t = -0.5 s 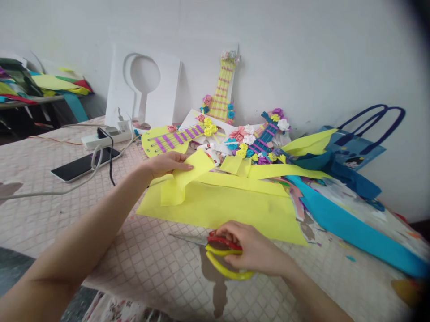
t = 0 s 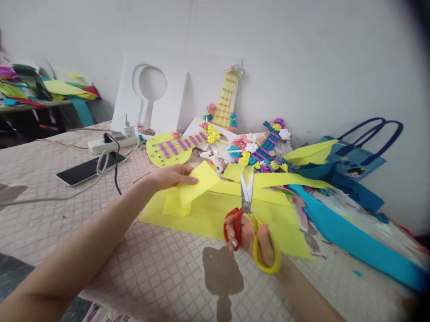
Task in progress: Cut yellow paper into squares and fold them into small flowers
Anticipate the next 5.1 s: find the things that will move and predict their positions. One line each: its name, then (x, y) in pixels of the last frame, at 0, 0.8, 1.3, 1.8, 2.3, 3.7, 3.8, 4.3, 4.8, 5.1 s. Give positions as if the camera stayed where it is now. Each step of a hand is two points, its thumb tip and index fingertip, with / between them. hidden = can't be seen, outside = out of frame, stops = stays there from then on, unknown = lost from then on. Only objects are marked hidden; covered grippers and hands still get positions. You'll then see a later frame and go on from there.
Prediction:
scissors with red and yellow handles: (249, 224) (237, 239) (237, 240) stops
yellow paper strip: (192, 186) (194, 188) (193, 188) (193, 188) (194, 188) (196, 198) (196, 198) (195, 197) (195, 198) (196, 202)
left hand: (197, 183)/(204, 182) (200, 185)/(204, 186) (199, 185)/(205, 185) (199, 185)/(205, 185) (199, 187)/(204, 187) (200, 197)/(201, 198) (200, 196)/(201, 198) (199, 194)/(199, 195) (199, 194)/(200, 195) (201, 199)/(203, 200)
right hand: (267, 225)/(231, 226) (257, 234)/(220, 252) (257, 234)/(219, 252) (255, 233)/(220, 249) (255, 233)/(220, 251) (255, 234)/(224, 262) (255, 233)/(224, 260) (253, 232)/(229, 258) (252, 233)/(227, 259) (252, 231)/(224, 258)

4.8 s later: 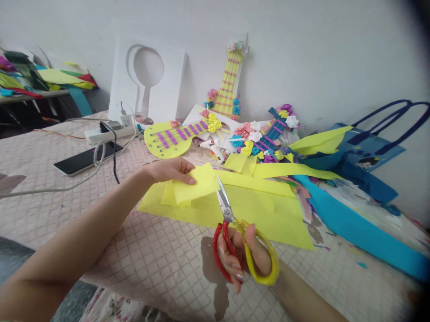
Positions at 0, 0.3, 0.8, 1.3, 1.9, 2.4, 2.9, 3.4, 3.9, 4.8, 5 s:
scissors with red and yellow handles: (235, 233) (235, 234) (235, 232) (236, 232) (235, 232) (235, 232) (246, 215) (241, 203) (246, 201) (250, 201) (250, 201)
yellow paper strip: (192, 188) (193, 192) (193, 192) (194, 195) (194, 195) (196, 200) (190, 180) (173, 160) (190, 187) (191, 178) (191, 172)
left hand: (196, 184)/(198, 186) (198, 189)/(200, 190) (198, 188)/(199, 189) (200, 194)/(201, 195) (198, 193)/(199, 195) (200, 198)/(203, 199) (197, 173)/(199, 173) (186, 148)/(185, 149) (205, 169)/(206, 172) (193, 152)/(194, 161) (190, 152)/(194, 152)
right hand: (252, 224)/(224, 250) (252, 222)/(222, 248) (250, 224)/(226, 248) (251, 222)/(223, 248) (250, 223)/(225, 248) (251, 222)/(224, 247) (238, 219)/(237, 222) (245, 209)/(245, 197) (249, 202)/(249, 198) (212, 187)/(216, 197) (224, 182)/(228, 179)

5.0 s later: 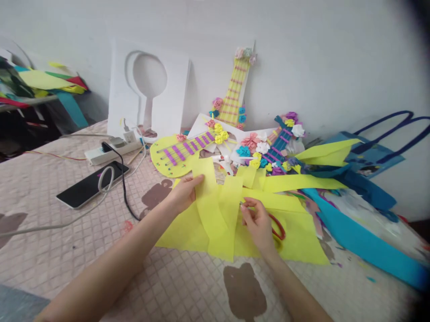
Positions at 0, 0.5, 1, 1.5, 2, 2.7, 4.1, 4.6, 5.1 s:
yellow paper strip: (208, 199) (211, 207) (214, 215) (218, 214) (226, 211) (237, 233) (225, 219) (231, 215) (231, 215)
yellow paper strip: (228, 215) (229, 258) stops
left hand: (206, 177)/(209, 177) (210, 182)/(217, 183) (204, 184)/(211, 181) (209, 184)/(217, 184) (221, 194)/(231, 196) (239, 234)/(247, 228) (228, 206)/(235, 209) (239, 229)/(241, 223) (235, 228)/(239, 221)
right hand: (243, 208)/(244, 202) (228, 247)/(219, 247) (235, 242)/(223, 241) (236, 245)/(232, 244) (240, 231)/(240, 227) (246, 228)/(248, 224) (240, 239)/(240, 238) (239, 228)/(241, 223) (241, 228)/(242, 215)

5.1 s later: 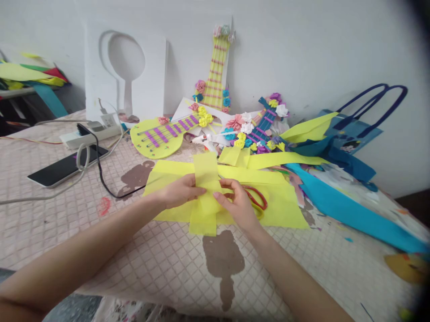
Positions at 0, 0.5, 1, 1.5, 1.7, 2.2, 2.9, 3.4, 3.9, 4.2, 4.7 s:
yellow paper strip: (208, 183) (219, 179) (222, 182) (215, 190) (217, 186) (214, 179) (216, 187) (217, 186) (217, 192) (218, 190) (220, 193)
left hand: (210, 193)/(216, 189) (219, 201)/(218, 192) (218, 194)/(218, 197) (217, 190)/(212, 191) (218, 189)/(213, 190) (213, 182)/(206, 186) (211, 184)/(212, 180) (210, 184)/(214, 185) (217, 192)/(215, 193) (214, 192)/(216, 193) (217, 191)/(222, 195)
right hand: (216, 193)/(219, 184) (225, 185)/(228, 189) (227, 184)/(231, 187) (225, 186)/(227, 189) (224, 186)/(226, 189) (223, 189)/(233, 171) (225, 188)/(225, 182) (228, 189)/(225, 189) (229, 184)/(231, 186) (237, 179)/(233, 179) (227, 186)/(226, 184)

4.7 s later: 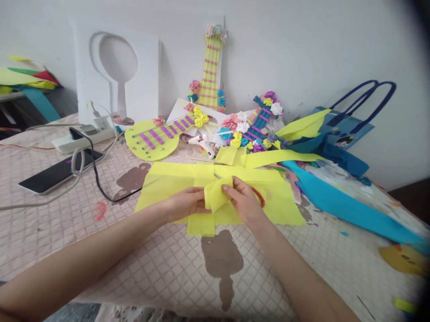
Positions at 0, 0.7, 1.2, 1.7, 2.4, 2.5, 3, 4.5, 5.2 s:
yellow paper strip: (217, 193) (216, 193) (215, 196) (213, 195) (207, 192) (207, 192) (207, 190) (210, 197) (211, 198)
left hand: (213, 191)/(219, 195) (215, 195)/(215, 194) (215, 193)/(213, 194) (213, 189)/(210, 191) (207, 183)/(203, 184) stops

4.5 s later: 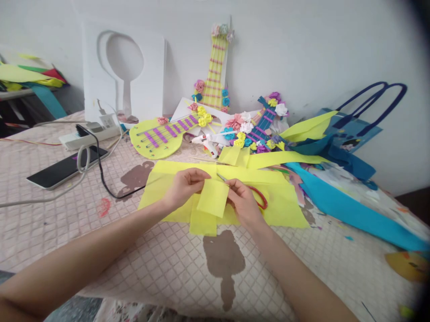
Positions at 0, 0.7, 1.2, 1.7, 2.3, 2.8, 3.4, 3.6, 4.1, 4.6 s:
yellow paper strip: (213, 197) (214, 197) (212, 197) (210, 198) stops
left hand: (211, 183)/(209, 179) (209, 184)/(208, 182) (208, 183)/(206, 181) (208, 173)/(210, 180) (213, 187)/(206, 190) (216, 192)/(208, 196) (214, 189)/(205, 194) (214, 190)/(206, 195) (217, 193)/(212, 195) (211, 180)/(209, 191)
right hand: (224, 188)/(225, 187) (225, 188)/(227, 186) (225, 190)/(226, 188) (224, 192)/(223, 190) (226, 189)/(223, 183) (219, 191)/(220, 194) (220, 190)/(223, 196) (220, 190)/(222, 196) (217, 194)/(220, 198) (219, 191)/(223, 196)

